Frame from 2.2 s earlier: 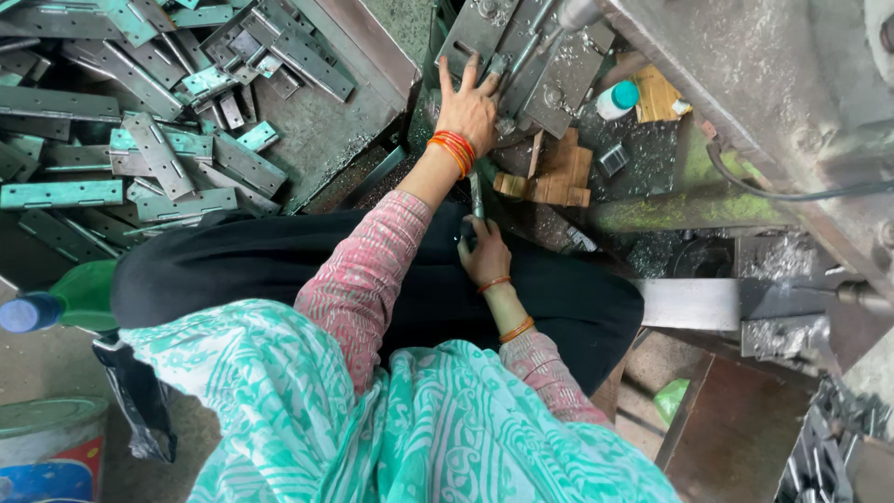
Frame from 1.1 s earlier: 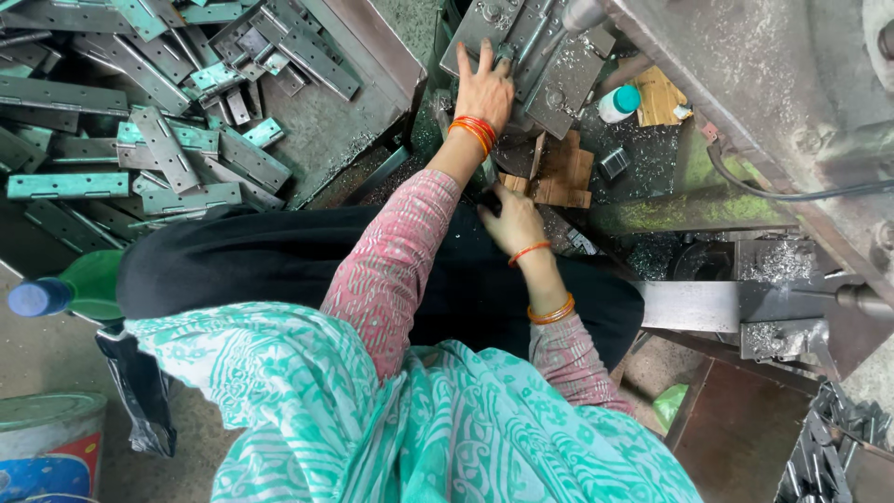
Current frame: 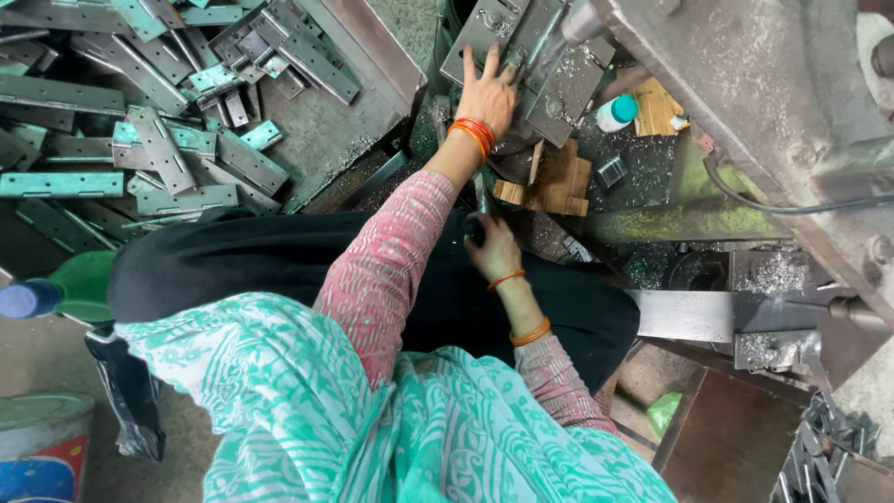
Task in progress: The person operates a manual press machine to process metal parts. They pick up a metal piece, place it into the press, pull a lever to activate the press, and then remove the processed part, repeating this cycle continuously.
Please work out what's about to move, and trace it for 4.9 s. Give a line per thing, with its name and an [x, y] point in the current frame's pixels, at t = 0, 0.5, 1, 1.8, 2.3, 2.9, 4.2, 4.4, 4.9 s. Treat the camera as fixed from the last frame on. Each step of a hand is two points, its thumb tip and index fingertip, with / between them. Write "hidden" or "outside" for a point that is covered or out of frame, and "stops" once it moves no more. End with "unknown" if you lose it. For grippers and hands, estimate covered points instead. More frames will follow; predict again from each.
steel hinge with holes: [539, 39] [546, 27] [516, 72] [506, 135] [548, 101] [522, 76] [522, 59] [524, 62] [531, 41]
left hand: [507, 94]/[507, 83] [518, 64]/[519, 50] [485, 129]/[485, 114] [462, 120]/[464, 102] [473, 86]/[486, 52] [487, 124]/[496, 105] [488, 115]/[487, 104] [494, 108]/[491, 101] [505, 85]/[504, 78]
right hand: [468, 236]/[472, 214] [460, 233]/[464, 214] [473, 222]/[478, 206] [524, 164]/[551, 134] [562, 137]/[578, 128] [491, 205]/[501, 178] [463, 245]/[470, 217] [474, 229]/[482, 205] [469, 234]/[475, 207]

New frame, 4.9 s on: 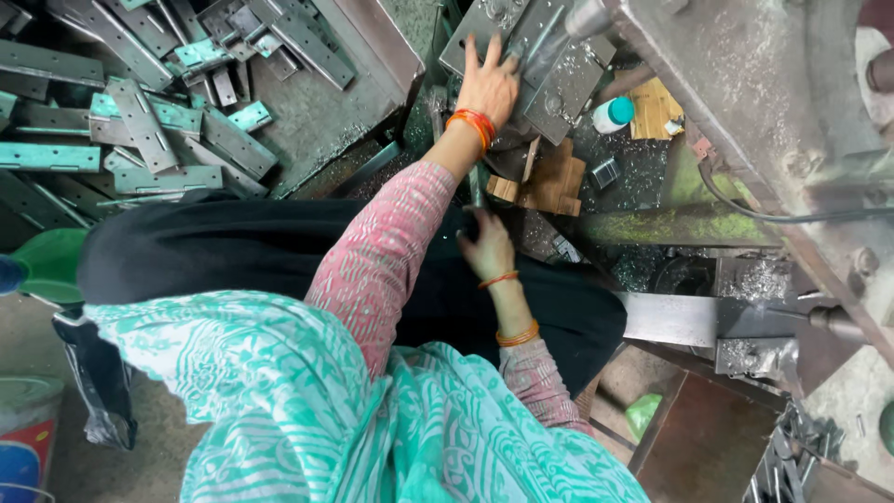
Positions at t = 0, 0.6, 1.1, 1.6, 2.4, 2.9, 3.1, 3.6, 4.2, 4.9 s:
bent metal lever with black grip: [476, 196] [476, 190] [470, 205] [468, 180] [466, 180] [465, 179] [462, 170] [474, 158] [477, 166] [478, 170]
steel hinge with holes: [539, 39] [538, 24] [544, 25] [531, 20] stops
steel hinge with holes: [249, 117] [249, 117] [249, 117] [249, 117] [239, 75] [318, 118] [306, 108] [304, 84] [426, 44] [529, 139]
left hand: [509, 82]/[508, 75] [516, 63]/[511, 57] [513, 66]/[517, 46] [282, 113]/[254, 88] [256, 115]/[258, 98] [312, 135]/[340, 108] [295, 134]/[324, 99] [294, 103]/[320, 75] [396, 66]/[420, 45] [483, 152]/[527, 145]
right hand: [462, 229]/[470, 202] [465, 221]/[472, 197] [452, 241]/[459, 219] [456, 208]/[463, 191] [454, 210]/[461, 192] [455, 210]/[460, 194] [454, 208]/[460, 190] [466, 200]/[470, 185] [468, 205]/[472, 188] [465, 210]/[471, 195]

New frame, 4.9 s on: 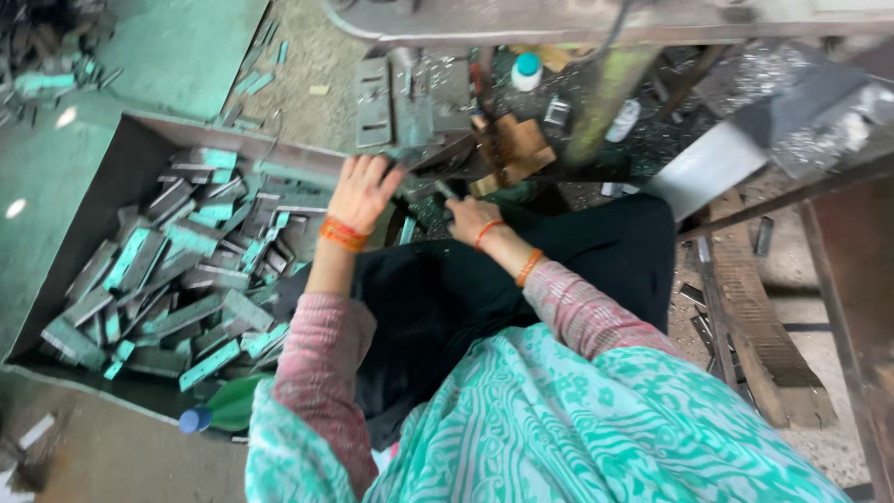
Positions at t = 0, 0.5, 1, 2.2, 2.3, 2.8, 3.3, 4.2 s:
bent metal lever with black grip: [447, 193] [458, 199] [460, 196] [465, 211] [458, 196] [466, 211] [463, 218] [449, 193]
steel hinge with holes: [391, 165] [415, 127] [427, 98] [426, 94] [424, 88] [423, 75] [428, 84] [411, 113]
left hand: [380, 194]/[400, 167] [424, 175]/[436, 156] [422, 150]/[432, 127] [423, 131]/[422, 117] [424, 128]/[423, 113] [427, 124]/[428, 104] [423, 118]/[424, 97] [407, 162]/[407, 140]
right hand: [451, 227]/[451, 213] [465, 232]/[461, 209] [468, 234]/[465, 209] [471, 252]/[467, 224] [467, 237]/[466, 212] [472, 253]/[469, 229] [466, 257]/[463, 231] [455, 231]/[454, 207]

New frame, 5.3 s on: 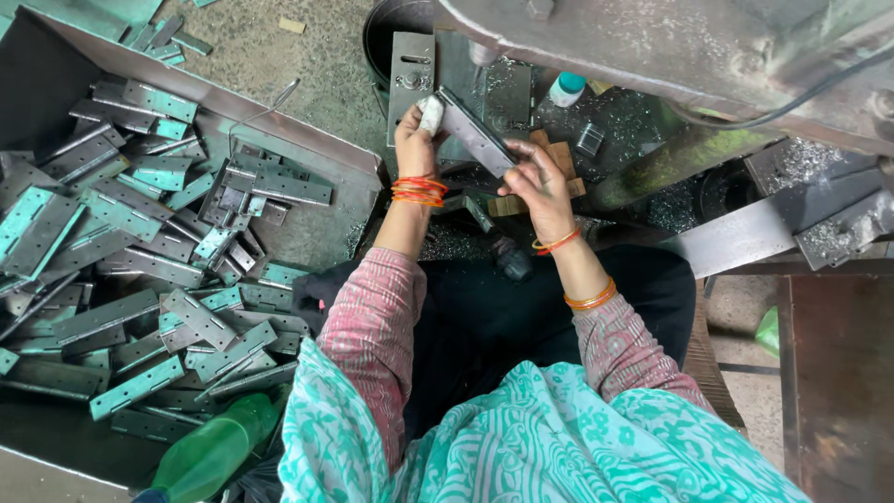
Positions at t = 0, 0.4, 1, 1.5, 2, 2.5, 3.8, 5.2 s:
steel hinge with holes: [474, 134] [456, 130] [454, 109] [451, 97] [452, 87] [454, 76] [458, 68] [445, 49]
left hand: [434, 121]/[436, 98] [435, 129]/[415, 97] [440, 160]/[443, 139] [441, 144]/[440, 134] [445, 132]/[444, 116] [443, 130]/[445, 111] [444, 132]/[452, 109] [443, 112]/[442, 95]
right hand: [504, 176]/[508, 147] [476, 179]/[463, 158] [482, 256]/[482, 227] [480, 254]/[480, 227] [478, 271]/[477, 240] [476, 272]/[475, 246] [480, 271]/[478, 248] [479, 257]/[475, 231]

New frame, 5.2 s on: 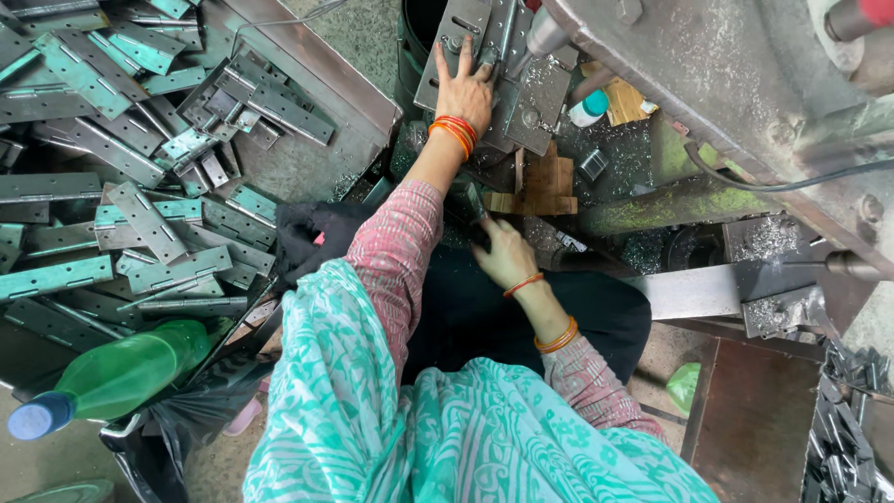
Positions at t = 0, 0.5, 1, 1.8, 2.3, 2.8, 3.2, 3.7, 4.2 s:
bent metal lever with black grip: [478, 207] [476, 218] [449, 205] [448, 209] [448, 205] [457, 201] [463, 200] [465, 196] [470, 198]
steel hinge with holes: [506, 35] [507, 38] [485, 39] [485, 39] [485, 39] [485, 39] [485, 39] hidden hidden
steel hinge with holes: [148, 222] [148, 222] [148, 222] [189, 202] [216, 211] [233, 186] [444, 85] [485, 62] [492, 58]
left hand: [485, 95]/[486, 78] [484, 90]/[481, 75] [327, 156]/[297, 118] [203, 226]/[191, 209] [234, 239]/[224, 218] [248, 205]/[223, 189] [444, 150]/[447, 108] [461, 149]/[476, 107] [457, 141]/[482, 105]
right hand: [476, 247]/[479, 222] [467, 263]/[471, 236] [455, 232]/[456, 214] [450, 239]/[454, 218] [449, 235]/[454, 214] [451, 235]/[456, 216] [457, 234]/[462, 212] [457, 234]/[467, 209] [466, 243]/[472, 220]

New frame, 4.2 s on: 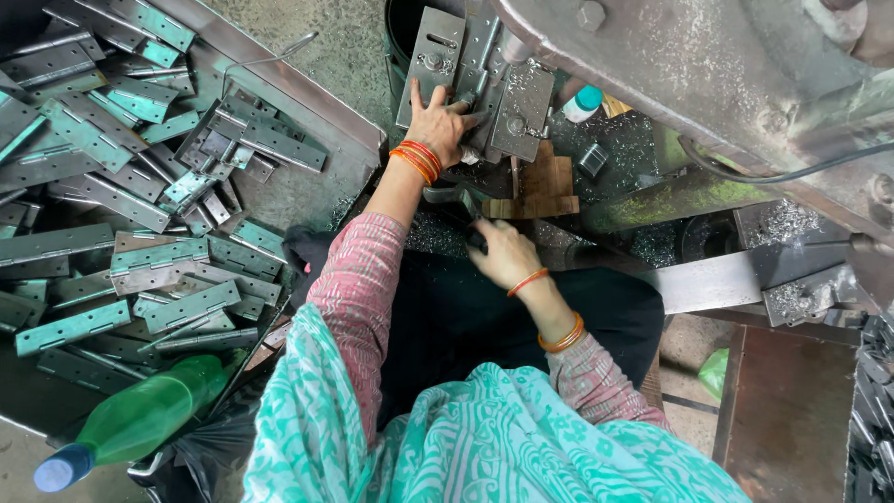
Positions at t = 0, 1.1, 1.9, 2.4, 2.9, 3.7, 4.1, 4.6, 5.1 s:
bent metal lever with black grip: [472, 210] [473, 217] [470, 216] [471, 228] [477, 228] [479, 223] stops
steel hinge with holes: [483, 70] [483, 76] [487, 70] hidden hidden [514, 131] [484, 114] [481, 106] [482, 90]
left hand: [456, 155]/[477, 116] [461, 125]/[461, 115] [470, 118]/[467, 100] unknown
right hand: [472, 254]/[477, 231] [470, 256]/[472, 229] [474, 258]/[479, 229] [468, 271]/[473, 242] [478, 262]/[478, 242] [532, 160]/[542, 151] [484, 172]/[475, 150] [479, 251]/[486, 224] [475, 267]/[475, 236]

